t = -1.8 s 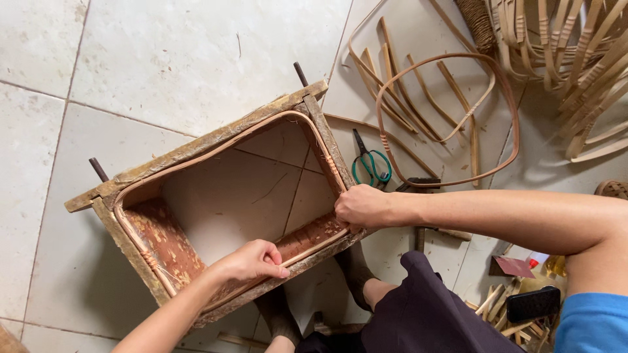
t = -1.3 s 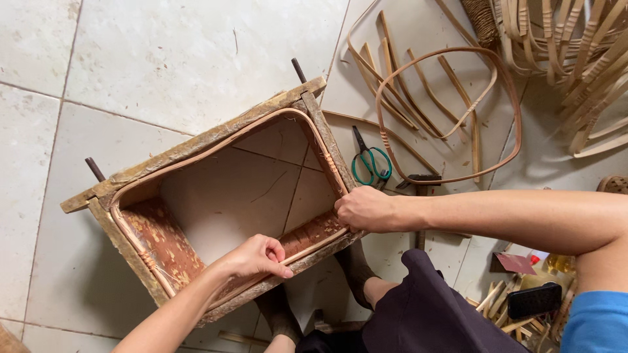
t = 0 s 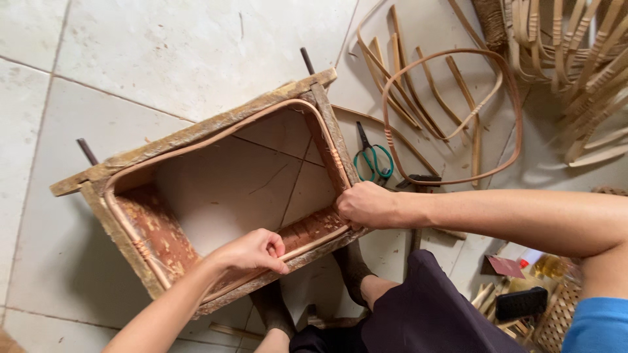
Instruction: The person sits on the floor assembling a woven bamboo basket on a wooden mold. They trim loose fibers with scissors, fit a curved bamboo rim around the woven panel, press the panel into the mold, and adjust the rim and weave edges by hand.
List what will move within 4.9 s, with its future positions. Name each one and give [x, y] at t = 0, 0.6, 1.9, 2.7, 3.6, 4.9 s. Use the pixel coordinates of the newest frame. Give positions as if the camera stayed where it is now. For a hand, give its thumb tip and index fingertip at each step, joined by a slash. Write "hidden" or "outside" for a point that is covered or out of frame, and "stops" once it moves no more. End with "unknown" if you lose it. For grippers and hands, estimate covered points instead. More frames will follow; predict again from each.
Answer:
rectangular wooden mold: [226, 199] [244, 191] [221, 179] [239, 191] stops
smaller bamboo rim hoop: [230, 203] [241, 197] [236, 180] hidden hidden hidden
larger bamboo rim hoop: [451, 117] [451, 117] [451, 117] [438, 135] [256, 186] [227, 187]
left hand: [283, 271]/[278, 260] [213, 141]/[202, 107] [128, 227]/[109, 218] [141, 265]/[133, 245] [167, 281]/[146, 262] [220, 302]/[195, 287]
right hand: [357, 222]/[355, 217] [347, 103]/[342, 99] [343, 135]/[337, 121] [399, 224]/[395, 209] [316, 266]/[278, 260] [275, 258]/[256, 249]

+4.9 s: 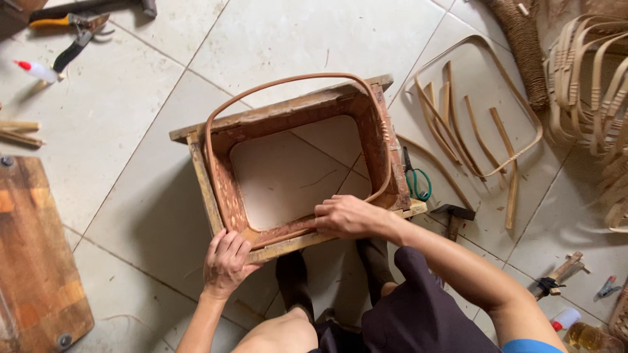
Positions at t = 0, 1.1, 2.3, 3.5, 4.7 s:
larger bamboo rim hoop: [298, 160] [295, 179] [289, 210] [291, 191] [295, 189]
left hand: [262, 264]/[247, 243] [259, 271]/[243, 254] [273, 300]/[249, 286] [274, 284]/[250, 268] [212, 187]/[197, 186]
right hand: [320, 232]/[305, 221] [387, 229]/[384, 208] [386, 255]/[394, 236] [222, 197]/[198, 190] [248, 143]/[233, 138]

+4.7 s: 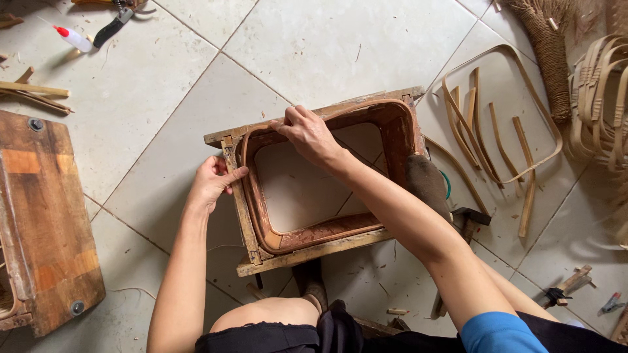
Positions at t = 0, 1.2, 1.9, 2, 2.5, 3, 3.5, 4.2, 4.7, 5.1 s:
larger bamboo rim hoop: [329, 176] [419, 295] [408, 237] [411, 237] [430, 193] [466, 191] [471, 216] [465, 202] [451, 199] [399, 200]
left hand: [246, 168]/[230, 165] [434, 146]/[436, 116] [392, 40]/[396, 30] [394, 33]/[397, 22] [372, 50]/[373, 45] [386, 52]/[397, 46] outside [361, 15]/[382, 28] [312, 22]/[332, 38] [293, 115]/[294, 106]
right hand: [286, 127]/[272, 121] [435, 127]/[443, 104] [407, 41]/[415, 24] [408, 34]/[419, 16] outside [409, 31]/outside outside [353, 11]/outside [323, 5]/outside [392, 63]/[378, 39]

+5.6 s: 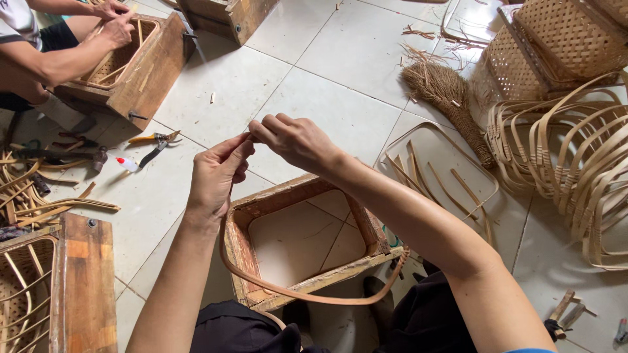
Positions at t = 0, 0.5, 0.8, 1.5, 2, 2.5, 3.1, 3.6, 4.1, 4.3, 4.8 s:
larger bamboo rim hoop: [314, 218] [293, 182] [294, 214] [301, 220] [296, 222] [296, 224] [291, 231] [289, 234] [288, 241] [289, 238] [286, 233]
left hand: [249, 145]/[253, 134] [193, 152]/[198, 144] [213, 219]/[205, 209] [264, 298]/[259, 288] [268, 318]/[258, 294] [266, 319]/[259, 295] [266, 321]/[256, 300] [265, 324]/[255, 303] [265, 326]/[253, 308] [267, 323]/[256, 303] [267, 323]/[254, 300]
right hand: [263, 138]/[257, 126] [275, 187]/[248, 160] [327, 272]/[312, 264] [317, 280]/[308, 273] [316, 275]/[306, 269] [316, 276]/[305, 269] [372, 243]/[370, 217] [368, 268]/[364, 248] [368, 274]/[376, 267] [368, 276]/[373, 265] [327, 200]/[316, 192]

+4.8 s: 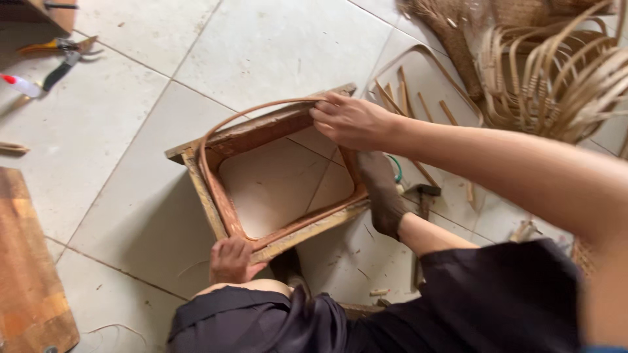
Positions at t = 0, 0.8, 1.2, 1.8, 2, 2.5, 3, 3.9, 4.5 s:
larger bamboo rim hoop: [285, 172] [288, 176] [292, 179] [284, 180] [282, 180] [281, 182] [284, 179] [290, 181] [296, 181]
left hand: [265, 267]/[250, 245] [213, 173]/[197, 174] [211, 163]/[189, 157] [228, 153]/[211, 139] [260, 145]/[252, 135] [265, 149]/[253, 142] [265, 142]/[254, 137] [271, 141]/[256, 112] [284, 128]/[258, 115]
right hand: [336, 132]/[323, 122] [263, 133]/[244, 123] [264, 143]/[248, 132] [306, 133]/[294, 108] [341, 133]/[342, 96] [360, 135]/[350, 101] [352, 131]/[349, 99] [349, 216]/[340, 200] [296, 212]/[287, 204]

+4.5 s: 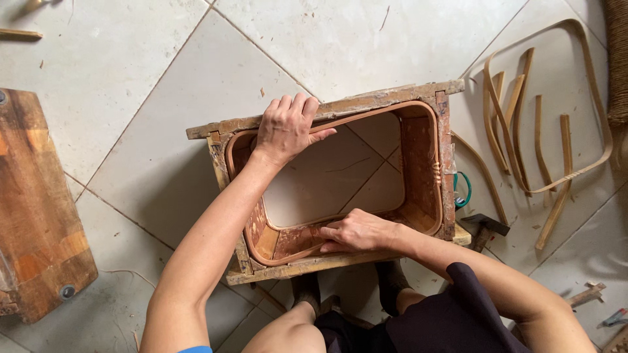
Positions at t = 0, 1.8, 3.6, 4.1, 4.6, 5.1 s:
larger bamboo rim hoop: [334, 182] [349, 176] stops
left hand: [335, 133]/[306, 107] [240, 281]/[214, 280] unknown
right hand: [324, 251]/[315, 233] [289, 127]/[303, 115] [431, 286]/[414, 249] outside/[552, 328] [369, 188]/[366, 177] [375, 223]/[366, 189]

